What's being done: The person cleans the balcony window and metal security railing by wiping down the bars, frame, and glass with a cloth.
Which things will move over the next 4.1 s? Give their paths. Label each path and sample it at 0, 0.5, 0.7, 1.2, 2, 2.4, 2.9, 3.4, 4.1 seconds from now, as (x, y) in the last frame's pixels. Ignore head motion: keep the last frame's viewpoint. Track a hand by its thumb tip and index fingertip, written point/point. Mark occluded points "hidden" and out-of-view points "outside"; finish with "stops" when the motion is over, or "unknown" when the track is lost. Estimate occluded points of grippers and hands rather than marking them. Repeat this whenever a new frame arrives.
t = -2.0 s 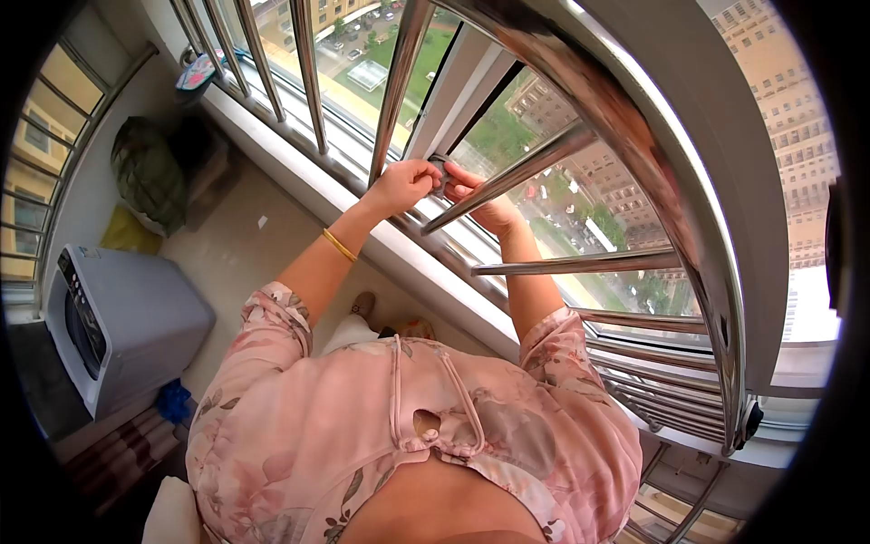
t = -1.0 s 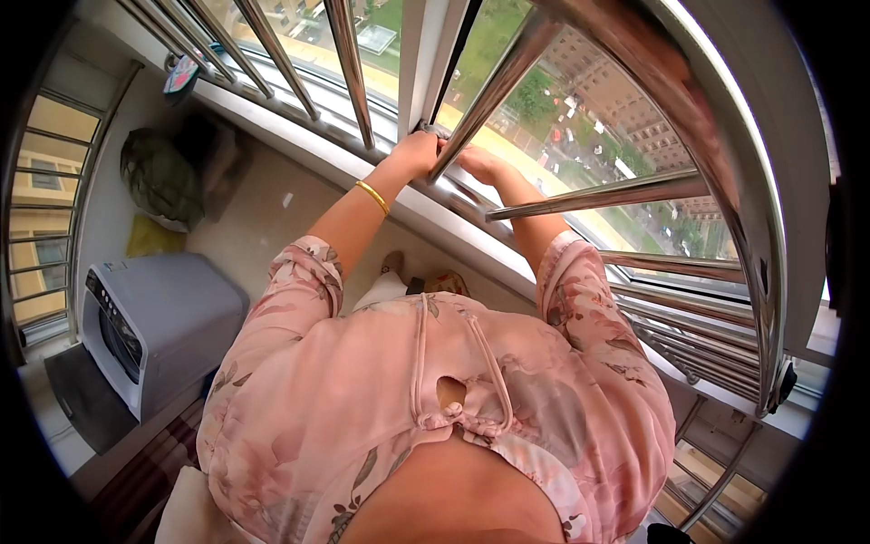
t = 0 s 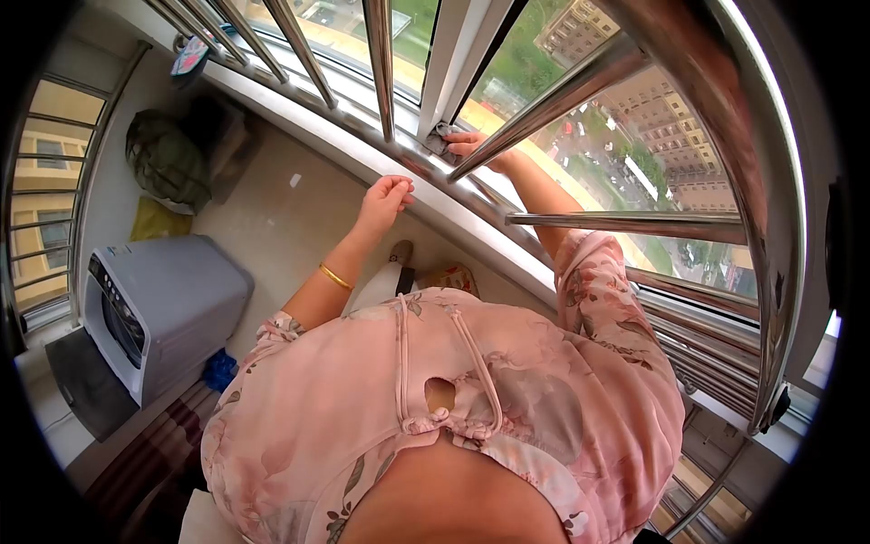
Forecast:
grey cleaning cloth: (440, 139) (446, 132) (498, 47) (662, 184) (597, 201) (784, 405) (763, 385) (682, 340) (545, 299)
left hand: (402, 183)/(410, 182) (432, 171)/(430, 181) (452, 153)/(455, 159) (486, 150)/(500, 144) (510, 151)/(503, 154) (510, 147)/(500, 154) (506, 141)/(491, 149) (498, 131)/(485, 145) (502, 134)/(487, 145)
right hand: (447, 149)/(443, 140) (472, 125)/(455, 116) (639, 115)/(612, 64) (659, 192)/(708, 194) (573, 222)/(583, 204) (771, 411)/(784, 411) (753, 381)/(762, 396) (682, 332)/(689, 344) (564, 290)/(567, 288)

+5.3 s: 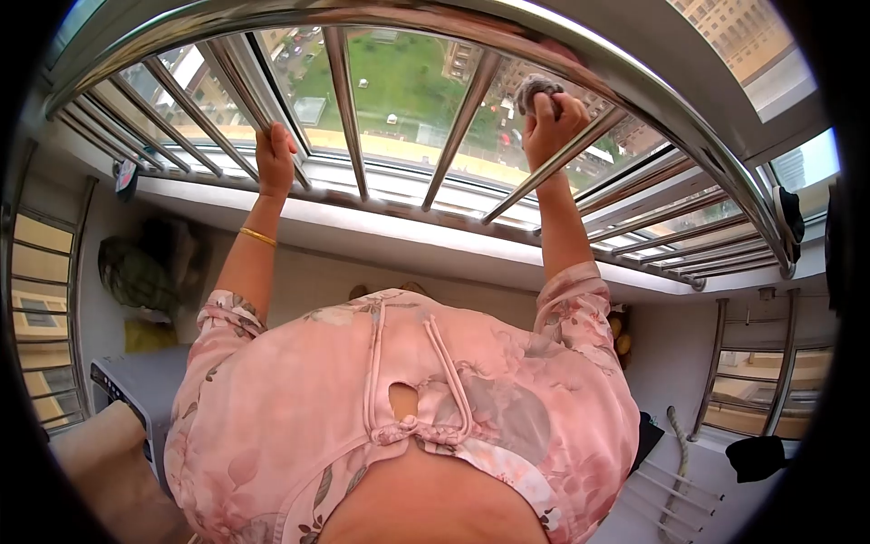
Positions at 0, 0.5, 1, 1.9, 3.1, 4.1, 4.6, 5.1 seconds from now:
grey cleaning cloth: (536, 94) (521, 76) (428, 148) (615, 141) (496, 102) (582, 51) (437, 126) (340, 211)
left hand: (274, 125)/(283, 141) (274, 125)/(283, 142) (276, 125)/(282, 134) (279, 126)/(281, 137) (248, 171)/(255, 154) (201, 290)/(199, 283) (162, 157)/(156, 145) (186, 169)/(185, 168)
right hand: (529, 106)/(533, 95) (547, 67)/(551, 48) (460, 144)/(444, 133) (605, 128)/(616, 140) (502, 1)/outside outside/(613, 1) (416, 129)/(469, 149) (358, 200)/(350, 184)

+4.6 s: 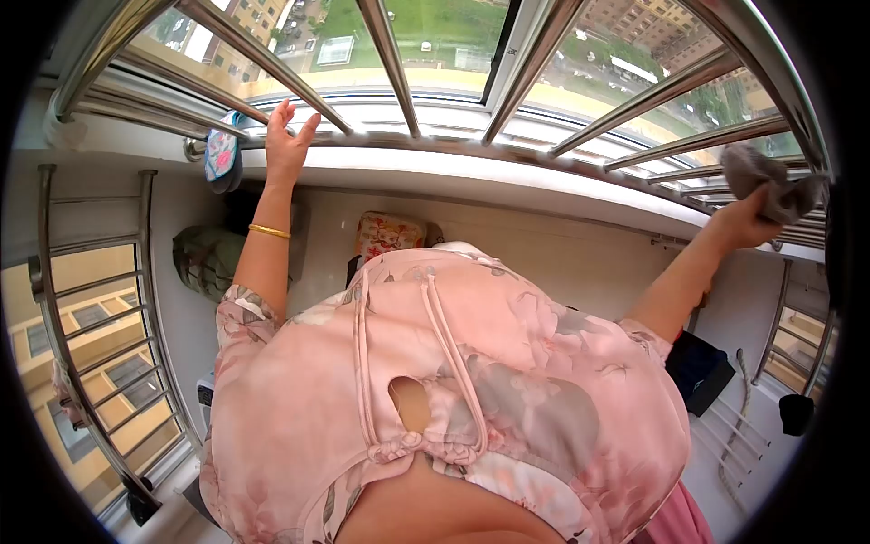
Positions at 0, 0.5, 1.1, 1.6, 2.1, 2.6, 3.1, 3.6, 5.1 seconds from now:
grey cleaning cloth: (764, 181) (565, 178) (583, 179) (531, 114) (440, 171) (565, 6) (487, 150) hidden (647, 111)
left hand: (318, 120)/(293, 104) (347, 131)/(339, 130) (350, 132)/(347, 127) (350, 131)/(346, 127) (350, 133)/(344, 129) (313, 142)/(306, 135) (101, 2)/(106, 3) (100, 1)/outside outside
right hand: (761, 184)/(775, 204) (587, 168)/(576, 150) (579, 168)/(576, 162) (527, 133)/(529, 118) (447, 165)/(466, 158) (527, 6)/(618, 18) (490, 145)/(511, 144) unknown

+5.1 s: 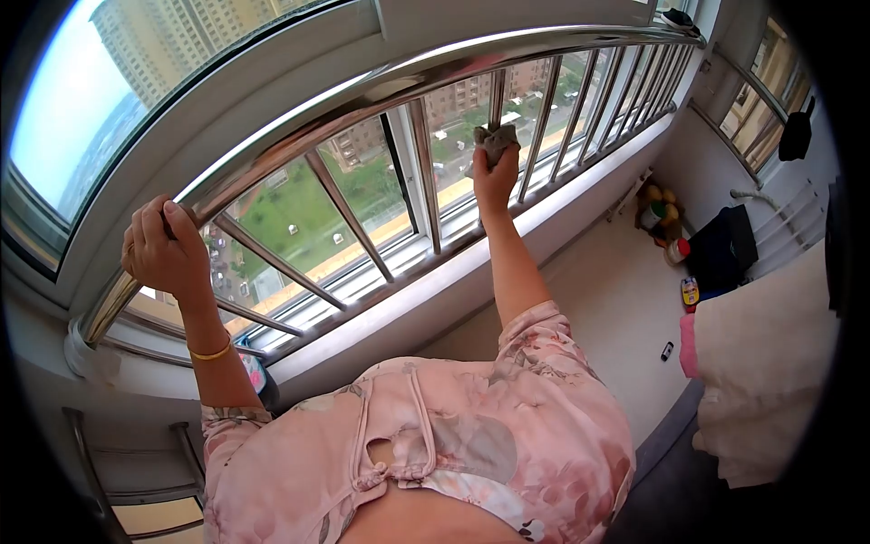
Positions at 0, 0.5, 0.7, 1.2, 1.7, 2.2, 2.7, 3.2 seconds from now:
grey cleaning cloth: (495, 141) (565, 66) (548, 96) (566, 126) (246, 122) (446, 62) (202, 172) (288, 117)
left hand: (164, 203)/(166, 201) (165, 204)/(167, 205) (164, 206)/(165, 208) (161, 208)/(162, 208) (163, 210)/(159, 209) (157, 214)/(163, 208) (121, 256)/(133, 234) (98, 388)/(88, 381)
right hand: (477, 152)/(493, 144) (540, 80)/(556, 76) (529, 103)/(540, 102) (547, 128)/(577, 120) (222, 150)/(266, 134) (417, 97)/(445, 55) (142, 231)/(176, 214) (286, 167)/(282, 117)

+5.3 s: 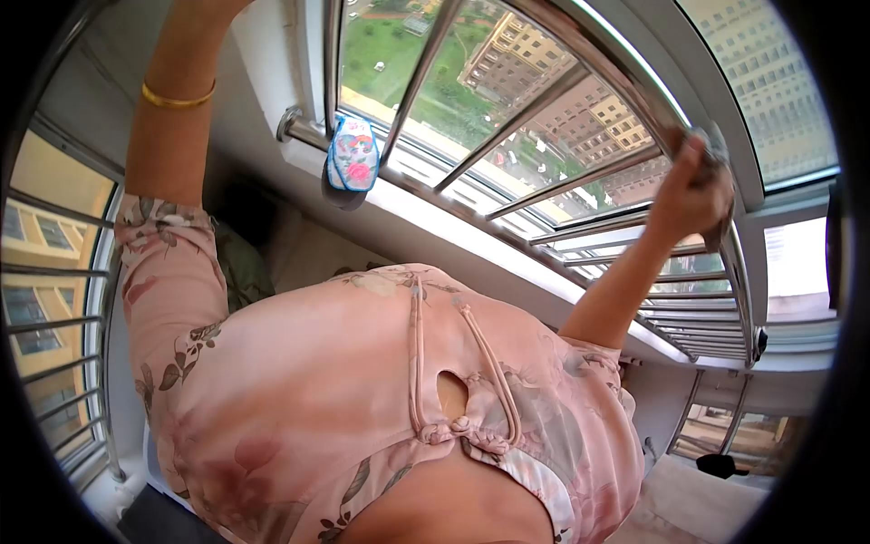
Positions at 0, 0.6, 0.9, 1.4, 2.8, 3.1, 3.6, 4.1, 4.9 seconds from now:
grey cleaning cloth: (710, 163) (746, 279) (745, 240) (754, 301) (771, 235) hidden (773, 196) outside outside
left hand: outside (644, 36)/(601, 0) (712, 103)/(650, 61) (706, 98)/(644, 59) (705, 98)/(653, 64) (704, 99)/(649, 64) (692, 89)/(642, 60) outside outside
right hand: (651, 110)/(689, 121) (749, 265)/(749, 268) (744, 236)/(741, 234) (760, 290)/(754, 293) (765, 238)/(777, 226) unknown

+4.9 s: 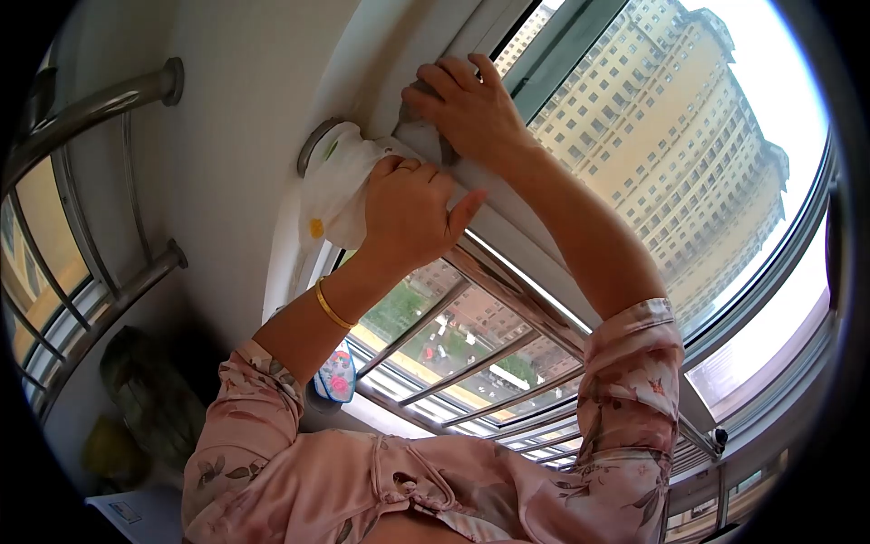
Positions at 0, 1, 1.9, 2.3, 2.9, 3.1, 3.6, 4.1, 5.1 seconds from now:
grey cleaning cloth: (427, 116) outside outside (790, 187) (793, 219) (793, 230) (747, 332) (747, 320) (584, 386)
left hand: (481, 190)/(439, 201) (478, 199)/(434, 208) (475, 193)/(436, 206) (478, 193)/(441, 212) (468, 188)/(441, 210) (474, 190)/(445, 211) (611, 297)/(582, 277) (641, 328)/(631, 302) (602, 326)/(594, 308)
right hand: (448, 109)/(423, 91) outside (580, 13)/outside (786, 178)/(798, 194) (770, 127)/(786, 117) (779, 217)/(791, 223) (731, 329)/(752, 326) (773, 307)/(784, 300) (607, 387)/(612, 380)

